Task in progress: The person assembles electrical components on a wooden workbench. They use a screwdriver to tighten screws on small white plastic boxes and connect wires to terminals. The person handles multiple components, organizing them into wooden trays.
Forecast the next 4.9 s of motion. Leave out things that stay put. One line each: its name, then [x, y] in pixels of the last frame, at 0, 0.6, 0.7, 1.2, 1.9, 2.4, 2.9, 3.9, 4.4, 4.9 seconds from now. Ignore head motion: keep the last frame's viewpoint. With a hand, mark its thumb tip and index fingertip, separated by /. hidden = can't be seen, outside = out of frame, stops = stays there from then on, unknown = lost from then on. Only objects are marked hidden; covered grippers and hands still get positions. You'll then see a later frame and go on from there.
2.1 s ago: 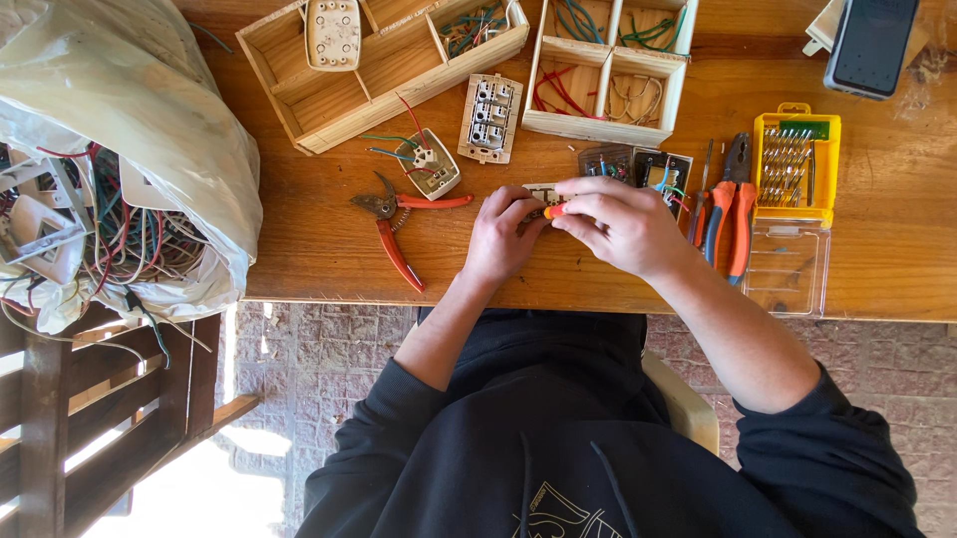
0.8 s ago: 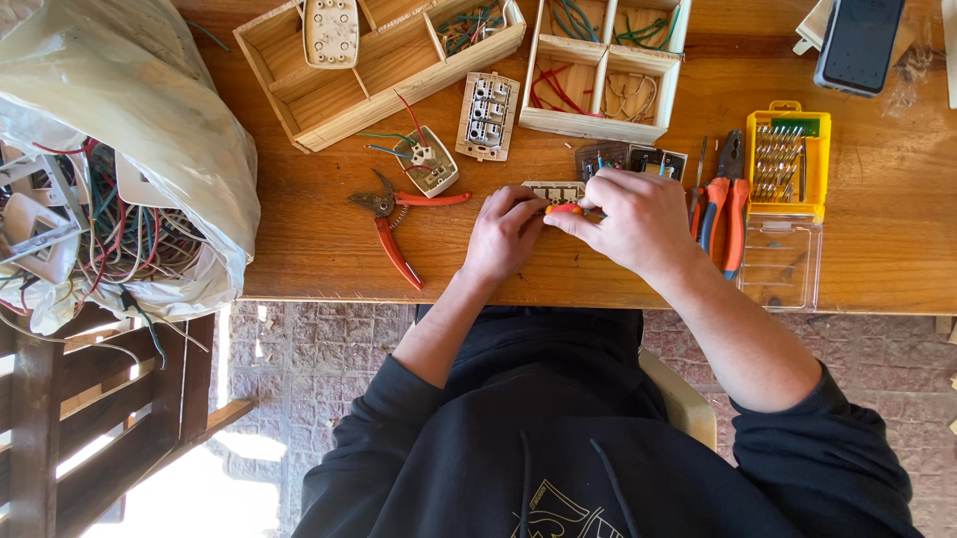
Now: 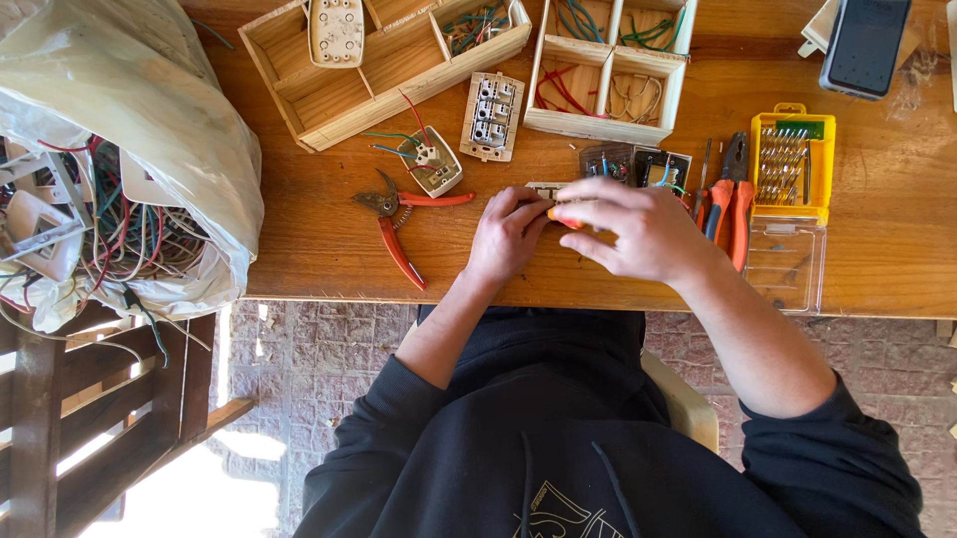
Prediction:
red and yellow screwdriver: [565, 218] [567, 221] [555, 213] [568, 213] [577, 209] [567, 205] [569, 204] [578, 207] [654, 246] [651, 274]
white socket block with rounded ends: [549, 194] [548, 194] [558, 194] [559, 198] [560, 197] [558, 199] [563, 196] [563, 202] [555, 193] [573, 175]
left hand: [548, 215]/[550, 203] [549, 215]/[551, 203] [549, 213]/[551, 201] [548, 213]/[552, 201] [549, 212]/[552, 200] [553, 216]/[552, 194] [554, 214]/[551, 202] [565, 226]/[562, 192] [557, 228]/[548, 194] [521, 167]/[529, 141]
right hand: [561, 238]/[559, 222] [559, 248]/[562, 216] [568, 228]/[563, 225] [557, 228]/[569, 195] [562, 219]/[576, 192] [551, 208]/[555, 188] [552, 203]/[577, 198] [555, 213]/[574, 192] [692, 254]/[691, 238] [631, 293]/[633, 259]

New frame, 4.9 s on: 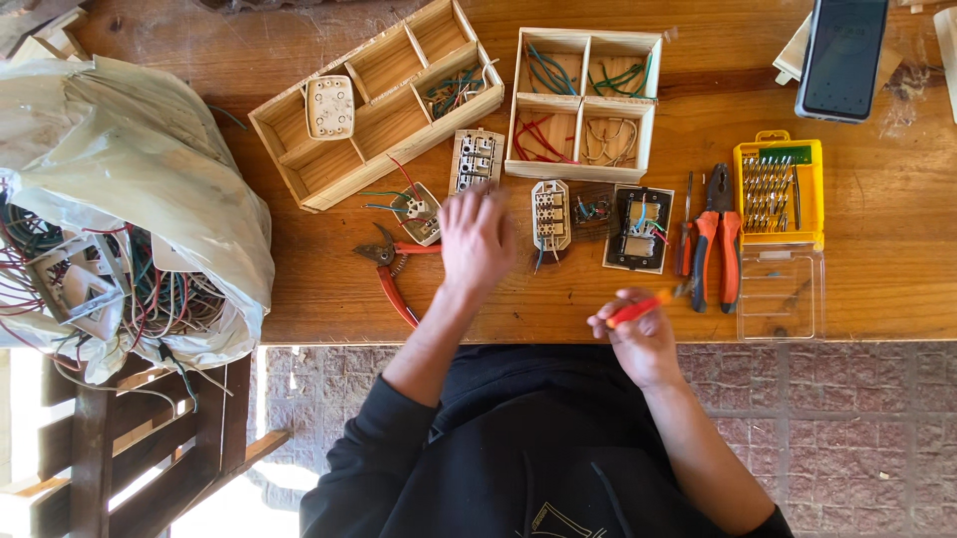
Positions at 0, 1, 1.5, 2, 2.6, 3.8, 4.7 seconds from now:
red and yellow screwdriver: [640, 308] [607, 280] [599, 280] [591, 278] [594, 275] hidden hidden
rectangular white switch plate: [476, 161] [506, 254] [504, 244] stops
short white wire: hidden hidden hidden hidden [631, 117] [559, 262] [543, 266]
left hand: [504, 214]/[509, 190] [511, 287]/[505, 230] [581, 175]/[585, 165] [613, 158]/[614, 162] [629, 124]/[625, 128] [547, 270]/[548, 263] [524, 276]/[512, 268]
right hand: [622, 328]/[622, 293] [586, 290]/[595, 278] [589, 290]/[608, 274] [599, 289]/[611, 276] [600, 283]/[615, 274] [562, 269]/[563, 268] [565, 271]/[558, 273]

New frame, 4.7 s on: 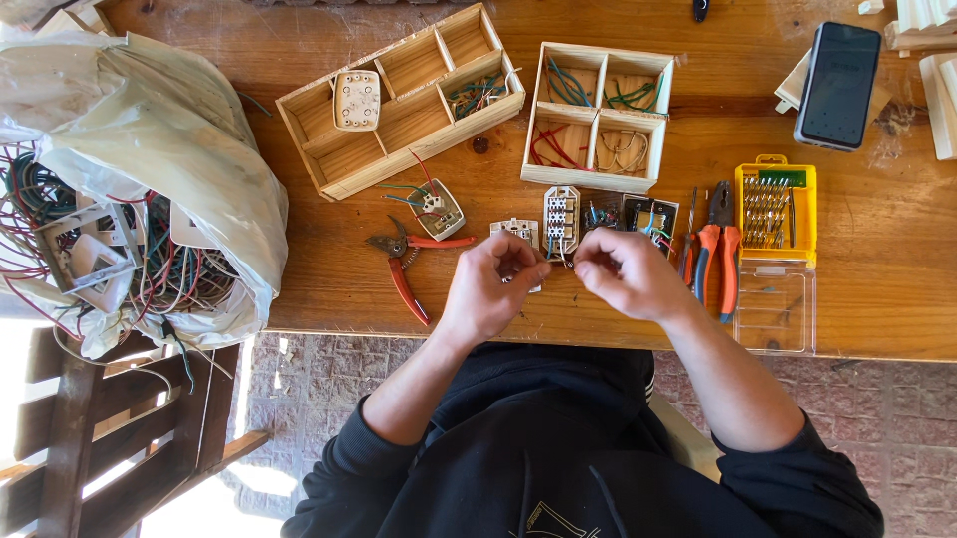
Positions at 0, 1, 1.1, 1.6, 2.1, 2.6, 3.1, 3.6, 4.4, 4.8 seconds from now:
left hand: [542, 270]/[530, 262] [546, 266]/[550, 264] [546, 268]/[547, 266] [544, 267]/[546, 269] [544, 269]/[541, 271] [542, 263]/[542, 263] [547, 269]/[546, 270] [546, 269]/[540, 273] [551, 271]/[547, 270] [553, 269]/[548, 270]
right hand: [580, 267]/[573, 269] [557, 264]/[557, 261] [557, 261]/[558, 262] [562, 265]/[556, 276] [557, 267]/[555, 261] [554, 263]/[551, 273] [560, 267]/[557, 276] [561, 270]/[557, 262] [568, 257]/[558, 284] [562, 260]/[558, 260]

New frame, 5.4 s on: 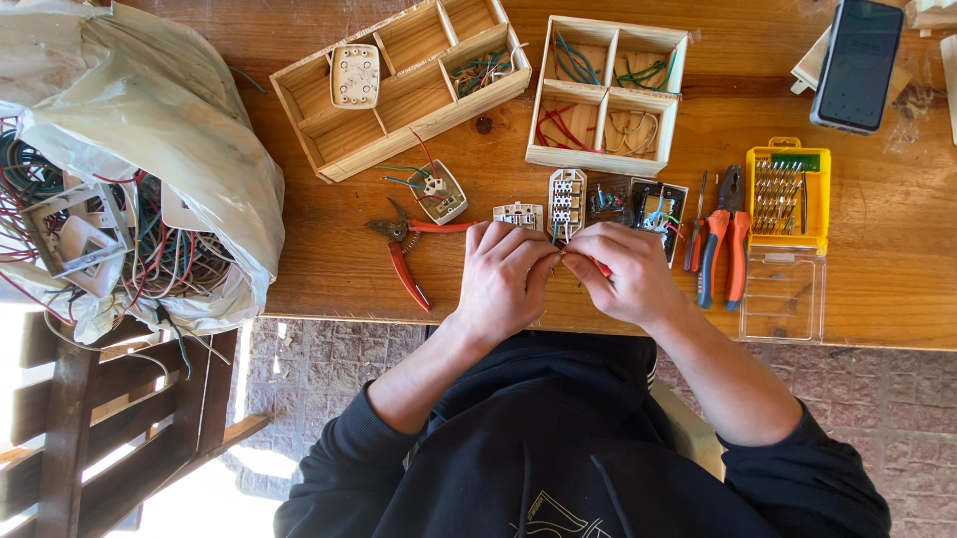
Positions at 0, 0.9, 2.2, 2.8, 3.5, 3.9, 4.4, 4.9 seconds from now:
short white wire: [561, 251] [558, 248] [559, 258] [555, 260] [551, 251] [552, 249] [550, 247] [543, 238]
left hand: [559, 252]/[554, 255] [554, 248]/[551, 255] [553, 261]/[551, 264] [551, 264]/[550, 260] [551, 246]/[551, 247] [550, 247]/[550, 248] [543, 242]/[544, 245] [539, 238]/[541, 250]
right hand: [566, 254]/[562, 254] [579, 243]/[573, 232] [564, 248]/[563, 268] [562, 257]/[559, 254] [551, 265]/[555, 256] [558, 258]/[562, 259] [560, 255]/[563, 256] [545, 258]/[548, 255]

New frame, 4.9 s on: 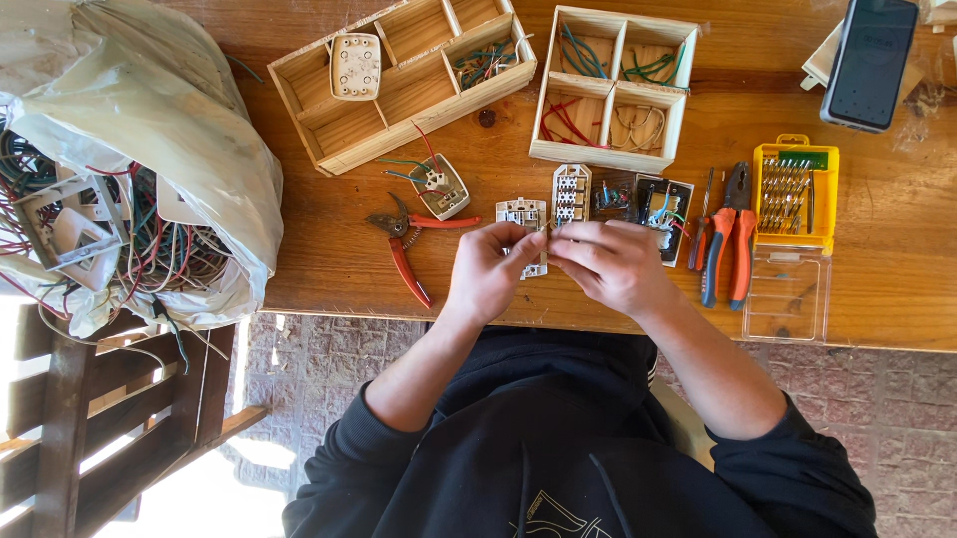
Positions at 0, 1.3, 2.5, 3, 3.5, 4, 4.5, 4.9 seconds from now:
left hand: [542, 233]/[544, 245] [554, 249]/[554, 251] [542, 241]/[549, 250] [546, 235]/[549, 243] [540, 234]/[546, 248] [546, 239]/[546, 244] [537, 233]/[541, 242] [544, 240]/[545, 246]
right hand: [548, 254]/[551, 251] [561, 270]/[563, 260] [572, 255]/[569, 241] [558, 241]/[560, 250] [553, 247]/[553, 243] [561, 236]/[557, 270] [550, 254]/[556, 231] [559, 250]/[559, 256]

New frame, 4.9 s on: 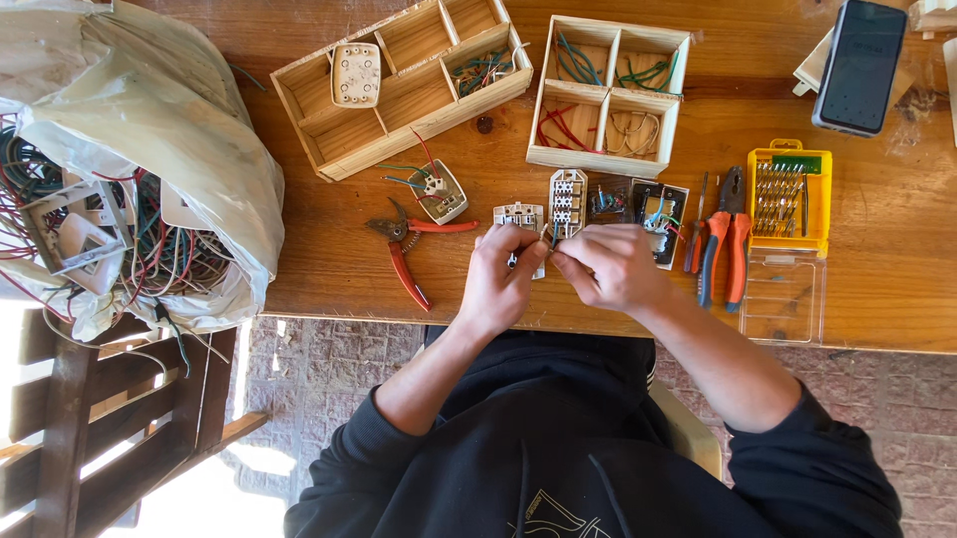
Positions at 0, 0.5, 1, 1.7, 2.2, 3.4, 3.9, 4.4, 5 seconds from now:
red and yellow screwdriver: hidden hidden [588, 259] [603, 280] [584, 270] [594, 286] [589, 275] hidden hidden
rectangular white switch plate: [519, 229] [519, 229] [519, 229] [533, 248] [537, 248] [525, 251] [525, 252] [530, 249] [522, 269]
short white wire: [546, 233] [552, 259] [500, 232] [527, 237] [526, 242] [499, 245] hidden hidden [538, 240]
left hand: [542, 243]/[543, 249] [545, 260]/[549, 253] [499, 236]/[506, 232] [515, 235]/[528, 238] [524, 240]/[531, 244] [509, 246]/[509, 247] [530, 265]/[526, 266] [544, 256]/[536, 257] [533, 249]/[533, 247]
right hand: [557, 253]/[557, 259] [558, 264]/[554, 284] [590, 266]/[599, 274] [599, 287]/[604, 277] [577, 271]/[581, 266] [581, 289]/[583, 277] [590, 280]/[593, 274] [555, 252]/[548, 250] [540, 244]/[535, 235]

